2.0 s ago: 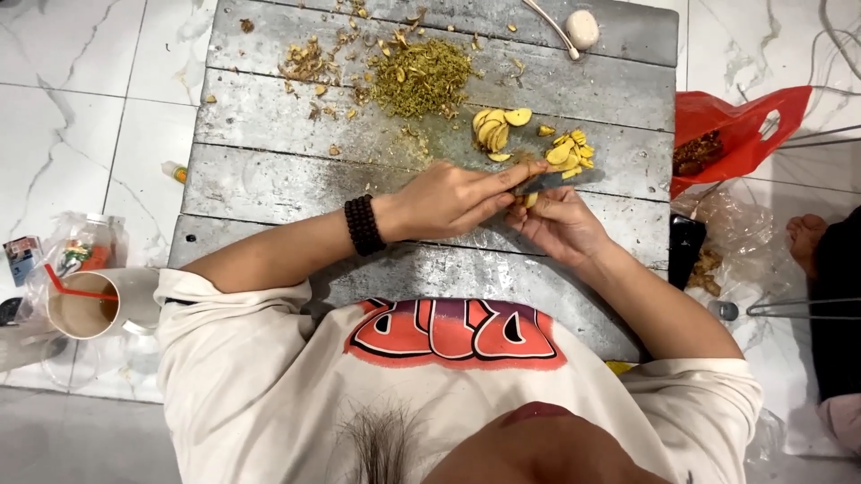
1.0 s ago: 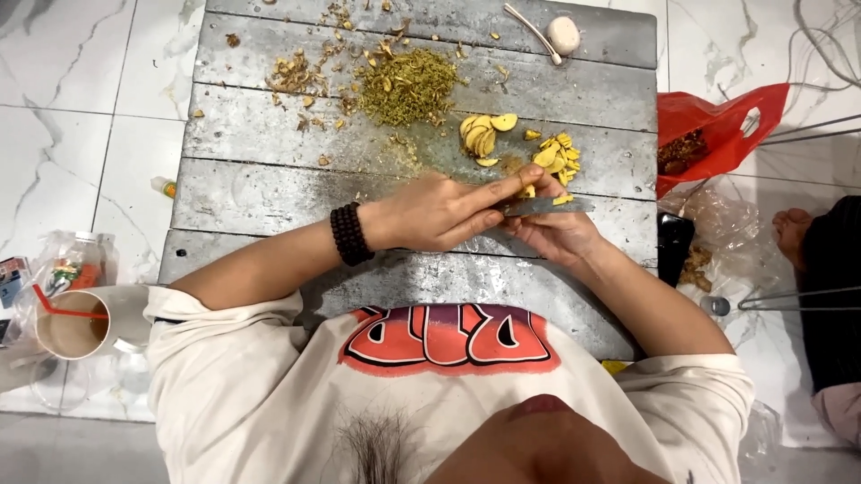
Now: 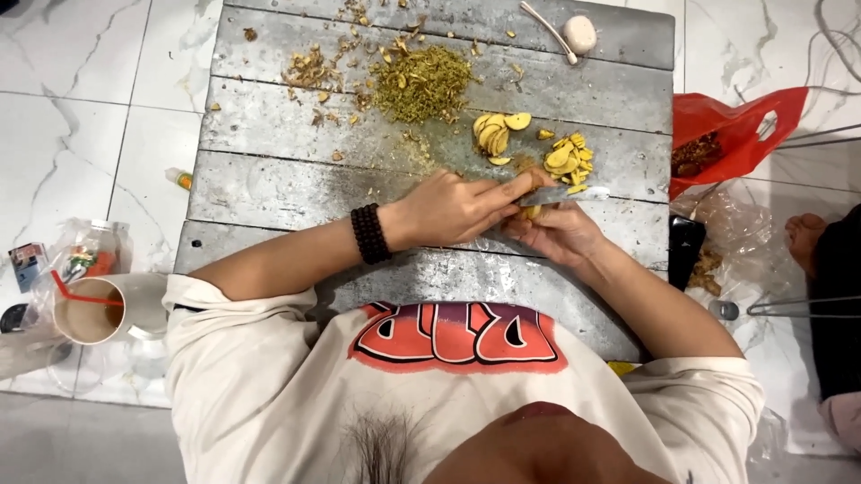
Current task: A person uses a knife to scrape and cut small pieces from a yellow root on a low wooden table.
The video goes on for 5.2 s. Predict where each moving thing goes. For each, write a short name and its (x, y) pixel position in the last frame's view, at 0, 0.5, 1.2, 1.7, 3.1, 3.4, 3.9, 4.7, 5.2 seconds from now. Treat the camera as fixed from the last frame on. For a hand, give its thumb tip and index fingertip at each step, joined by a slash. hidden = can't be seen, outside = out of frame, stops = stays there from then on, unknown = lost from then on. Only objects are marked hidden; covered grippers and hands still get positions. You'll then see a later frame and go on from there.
small knife with yellow handle: (554, 195) (538, 134) (456, 116) (469, 160) (420, 122) (453, 182) (491, 196) (501, 201) (500, 210)
round yellow root slice: (533, 210) (526, 196) (537, 150) stops
small yellow root piece: (499, 160) (499, 160) (499, 160) (499, 160) hidden (481, 174) (488, 184) hidden hidden
left hand: (508, 206)/(541, 171) (498, 154)/(522, 147) (431, 142)/(445, 123) (438, 181)/(451, 150) (396, 151)/(399, 130) (423, 191)/(435, 151) (464, 215)/(482, 165) (467, 214)/(492, 177) (465, 221)/(489, 194)
right hand: (528, 212)/(519, 191) (531, 206)/(522, 177) (554, 173)/(556, 153) (545, 171)/(545, 164) (482, 163)/(484, 164) (499, 175)/(496, 173) (486, 202)/(490, 193) (507, 201)/(496, 186) (499, 210)/(492, 191)

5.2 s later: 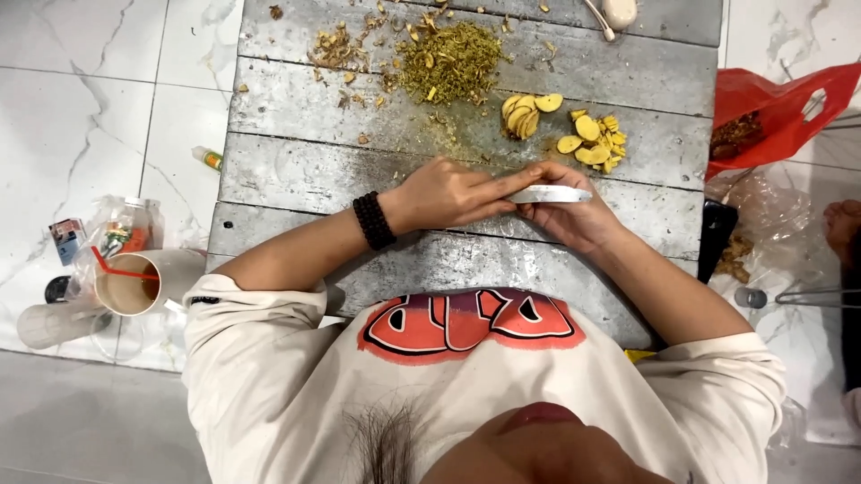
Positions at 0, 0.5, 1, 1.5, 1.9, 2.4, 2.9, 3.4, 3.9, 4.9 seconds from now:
small knife with yellow handle: (545, 195) (543, 203) (547, 208) (540, 173) (540, 206) (538, 216) (539, 214) (542, 199) (542, 211) (545, 198)
left hand: (507, 205)/(534, 178) (511, 207)/(534, 178) (511, 213)/(527, 193) (500, 189)/(521, 161) (503, 213)/(534, 170) (501, 221)/(535, 191) (501, 220)/(536, 192) (502, 206)/(520, 191) (507, 217)/(533, 194) (509, 207)/(543, 170)
right hand: (542, 192)/(534, 172) (544, 187)/(532, 175) (548, 196)/(531, 188) (533, 196)/(533, 182) (539, 190)/(538, 189) (533, 202)/(533, 197) (534, 204)/(537, 201) (537, 202)/(531, 188) (533, 196)/(532, 192) (535, 193)/(529, 179)

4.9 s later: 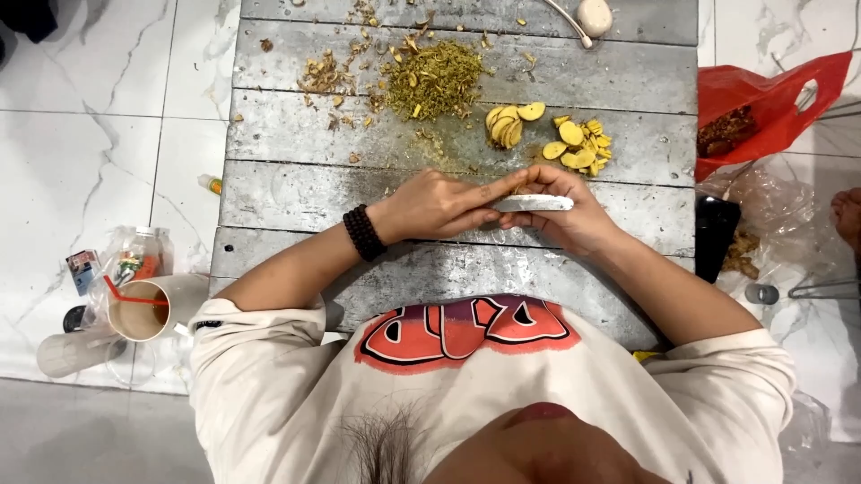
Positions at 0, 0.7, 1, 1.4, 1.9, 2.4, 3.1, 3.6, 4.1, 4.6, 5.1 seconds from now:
small knife with yellow handle: (529, 203) (532, 219) (535, 215) (471, 96) (535, 206) (526, 131) (503, 143) (472, 155) (482, 189) (524, 190) (571, 184)
small yellow root piece: hidden hidden hidden (514, 202) (525, 195) (529, 220) hidden hidden hidden hidden hidden
small yellow root chunk: hidden hidden hidden hidden hidden hidden hidden hidden hidden (573, 155) (551, 169)
left hand: (495, 214)/(524, 176) (496, 225)/(529, 187) (494, 225)/(524, 199) (451, 132)/(452, 81) (498, 216)/(529, 177) (492, 164)/(511, 123) (473, 159)/(481, 112) (449, 172)/(435, 168) (467, 195)/(455, 173) (500, 213)/(518, 161) (532, 204)/(554, 150)
right hand: (524, 199)/(517, 186) (520, 209)/(510, 203) (517, 222)/(507, 210) (523, 204)/(517, 196) (535, 200)/(531, 189) (537, 230)/(532, 221) (740, 111)/(745, 111) (711, 118)/(722, 109) (579, 110)/(580, 106) (586, 152)/(580, 140) (561, 192)/(565, 178)

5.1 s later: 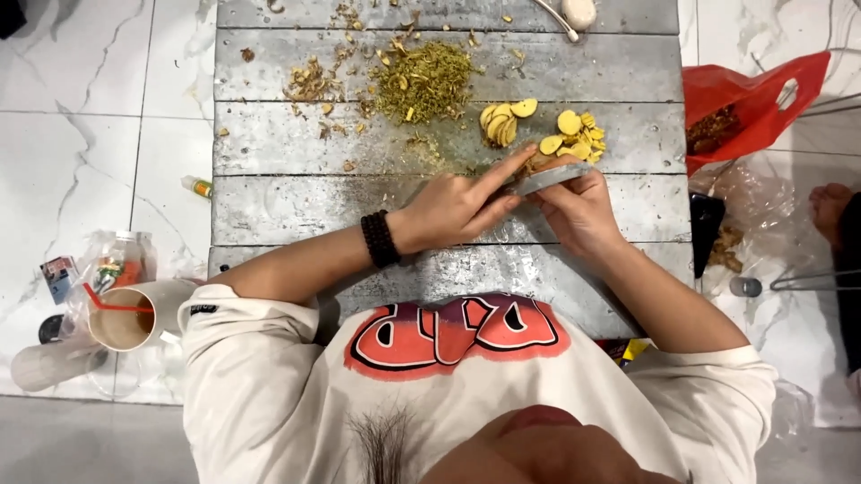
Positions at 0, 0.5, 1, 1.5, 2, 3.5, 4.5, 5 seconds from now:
small knife with yellow handle: (548, 179) (538, 185) (530, 171) (472, 109) (503, 150) (537, 193) (534, 178) (534, 179)
small yellow root chunk: (530, 165) (520, 172) (519, 170) (518, 169) (522, 171) hidden (516, 193) (516, 192)
left hand: (510, 198)/(529, 146) (502, 199)/(523, 151) (502, 189)/(521, 151) (457, 129)/(476, 123) (490, 169)/(502, 120) (499, 210)/(526, 176) (501, 197)/(528, 155) (502, 193)/(520, 140)
right hand: (540, 188)/(544, 174) (525, 191)/(529, 168) (519, 184)/(523, 169) (526, 177)/(528, 164) (534, 173)/(530, 161) (525, 187)/(534, 179) (522, 190)/(528, 182) (530, 183)/(532, 166)

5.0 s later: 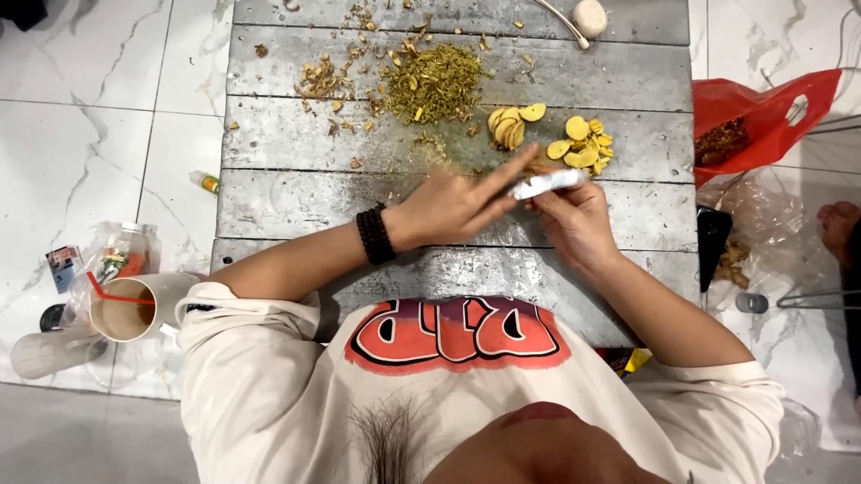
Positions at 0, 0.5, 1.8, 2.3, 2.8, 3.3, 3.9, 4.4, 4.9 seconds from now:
small knife with yellow handle: (543, 184) (544, 175) (552, 185) (517, 128) (549, 188) (545, 203) (544, 206) (544, 201) (523, 130)
small yellow root chunk: (525, 197) (525, 195) hidden (541, 181) (524, 211) hidden hidden hidden (543, 190)
left hand: (511, 196)/(531, 145) (510, 193)/(537, 158) (517, 202)/(539, 164) (491, 144)/(514, 109) (510, 210)/(535, 165) (509, 218)/(540, 178) (508, 218)/(542, 177) (508, 217)/(545, 181) (489, 166)/(508, 132)
right hand: (539, 189)/(541, 172) (531, 191)/(535, 181) (531, 198)/(534, 195) (547, 188)/(546, 177) (542, 206)/(537, 193) (538, 211)/(540, 182) (539, 214)/(541, 185) (538, 216)/(542, 192) (549, 193)/(547, 184)

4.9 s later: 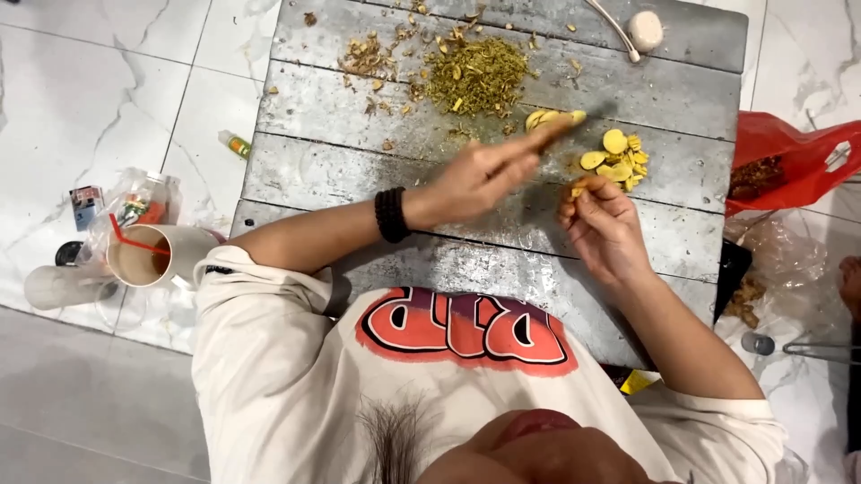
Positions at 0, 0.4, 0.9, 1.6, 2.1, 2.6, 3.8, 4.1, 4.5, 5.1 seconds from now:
small knife with yellow handle: (572, 126) (536, 89) (589, 199) (588, 208) (597, 194) (591, 195) (585, 171) (577, 154) (561, 135) (561, 166)
small yellow root chunk: (577, 191) (598, 166) (573, 189) hidden hidden hidden (571, 189) (622, 156) hidden hidden
left hand: (529, 160)/(556, 126) (512, 129)/(525, 87) (546, 210)/(585, 170) (542, 213)/(587, 183) (545, 205)/(586, 171) (543, 203)/(583, 170) (548, 189)/(586, 148) (535, 176)/(569, 134) (524, 161)/(552, 115) (522, 179)/(549, 138)
right hand: (583, 195)/(582, 185) (604, 177)/(605, 165) (583, 203)/(583, 184) (578, 209)/(579, 187) (580, 203)/(583, 188) (583, 198)/(586, 176) (578, 192)/(582, 179) (623, 158)/(618, 156) (622, 169)/(596, 164) (656, 191)/(663, 177)

